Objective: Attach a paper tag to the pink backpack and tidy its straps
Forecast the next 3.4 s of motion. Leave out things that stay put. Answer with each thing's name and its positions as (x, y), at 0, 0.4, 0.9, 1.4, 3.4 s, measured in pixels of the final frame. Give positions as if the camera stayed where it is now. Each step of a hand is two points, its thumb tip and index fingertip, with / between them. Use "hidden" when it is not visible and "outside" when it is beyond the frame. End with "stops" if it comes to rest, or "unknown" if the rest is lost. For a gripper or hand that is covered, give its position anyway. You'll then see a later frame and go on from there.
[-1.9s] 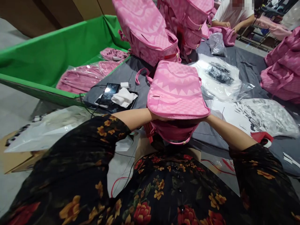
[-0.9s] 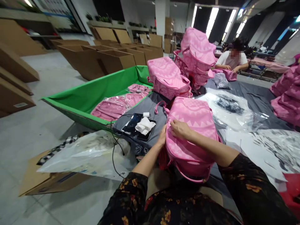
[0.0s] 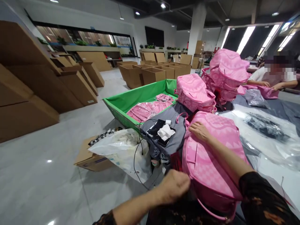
pink patterned backpack: (215, 159) (216, 144) (222, 146) (213, 144) (214, 143)
left hand: (192, 179)/(185, 185) (216, 180)/(213, 190) (218, 174)/(213, 183) (206, 175)/(204, 189) (218, 199)/(215, 198)
right hand: (189, 131)/(188, 132) (214, 169)/(210, 167) (231, 194)/(227, 189) (243, 153)/(240, 155) (197, 192)/(194, 196)

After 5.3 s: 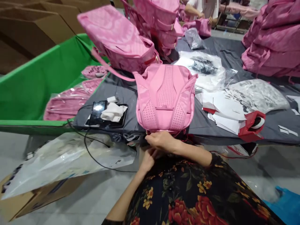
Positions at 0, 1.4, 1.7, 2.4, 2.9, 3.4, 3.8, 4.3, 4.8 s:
pink patterned backpack: (166, 99) (158, 95) (161, 95) (160, 92) stops
thin white paper sheet: hidden (220, 122) (219, 122) (222, 122) (212, 138) (203, 143) (196, 134) (191, 144) (195, 138)
right hand: (152, 140)/(151, 142) (222, 119)/(223, 122) (222, 120)/(225, 121) (226, 115)/(229, 120) (216, 136)/(210, 131) (203, 132)/(205, 135) (204, 132)/(200, 131) (192, 134)/(190, 137) (187, 128)/(193, 131)

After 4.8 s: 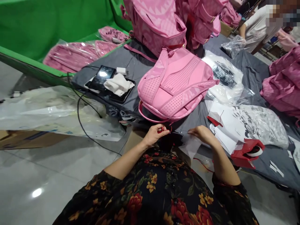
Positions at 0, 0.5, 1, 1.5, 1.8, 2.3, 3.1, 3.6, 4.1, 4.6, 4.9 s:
thin white paper sheet: (190, 144) (172, 128) (172, 133) (176, 136) (168, 128) hidden hidden hidden (178, 137) stops
left hand: (171, 132)/(165, 133) (178, 137)/(176, 136) (168, 125)/(168, 122) (171, 122)/(168, 121) (168, 125)/(167, 124) (170, 125)/(169, 123) (171, 124)/(170, 128) (173, 125)/(172, 123) (175, 128)/(174, 126) (174, 127)/(171, 128) (174, 127)/(171, 127)
right hand: (186, 132)/(191, 136) (173, 124)/(177, 127) (173, 125)/(174, 124) (179, 120)/(179, 122) (170, 123)/(170, 126) (172, 129)/(169, 123) (170, 128)/(170, 125) (174, 123)/(173, 126) (189, 129)/(188, 129) (252, 161)/(249, 164) (252, 166)/(249, 170)

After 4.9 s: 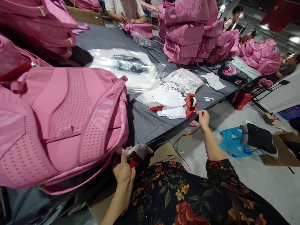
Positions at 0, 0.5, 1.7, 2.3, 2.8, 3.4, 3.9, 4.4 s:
pink patterned backpack: (61, 124) (61, 124) (61, 124) (61, 124) (106, 134) (120, 137) (126, 134) (122, 137)
thin white paper sheet: (138, 152) (137, 150) (130, 151) (128, 154) (159, 153) hidden hidden hidden
small strip of clear tape: (196, 112) (141, 133) hidden hidden hidden hidden hidden hidden
left hand: (123, 149)/(125, 150) (124, 147)/(125, 146) (121, 148)/(121, 146) (122, 147)/(121, 145) (33, 194)/(59, 182) outside outside/(5, 120) outside
right hand: (197, 110)/(198, 113) (139, 131)/(145, 132) (128, 143)/(127, 145) (113, 152)/(130, 146) (157, 150)/(157, 145) (74, 110)/(61, 106) (22, 124)/(39, 127) outside

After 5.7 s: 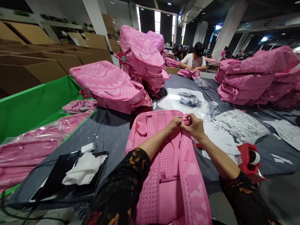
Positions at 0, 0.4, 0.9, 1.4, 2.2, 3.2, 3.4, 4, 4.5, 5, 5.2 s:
pink patterned backpack: (166, 169) (169, 167) (169, 170) (165, 167) (162, 166) (164, 178) (165, 176) (164, 176) (164, 175) (165, 172) (165, 171)
left hand: (186, 124)/(186, 124) (189, 125)/(189, 120) (184, 121)/(185, 117) unknown
right hand: (183, 121)/(187, 120) (194, 119)/(199, 119) (194, 116)/(198, 110) (190, 106)/(194, 105) (170, 123)/(170, 116) (175, 128)/(169, 124) (179, 121)/(174, 123) (177, 120)/(179, 121) (179, 120)/(179, 121) (182, 118)/(181, 121) (174, 117)/(174, 119)

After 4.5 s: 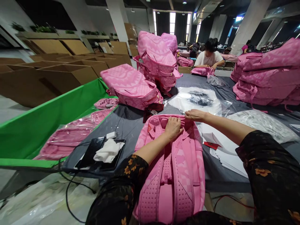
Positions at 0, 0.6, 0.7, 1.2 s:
left hand: (182, 128)/(181, 122) (199, 156)/(197, 150) (199, 155)/(198, 150) unknown
right hand: (187, 117)/(187, 118) (190, 115)/(190, 118) (182, 114)/(182, 117) (160, 114)/(160, 115)

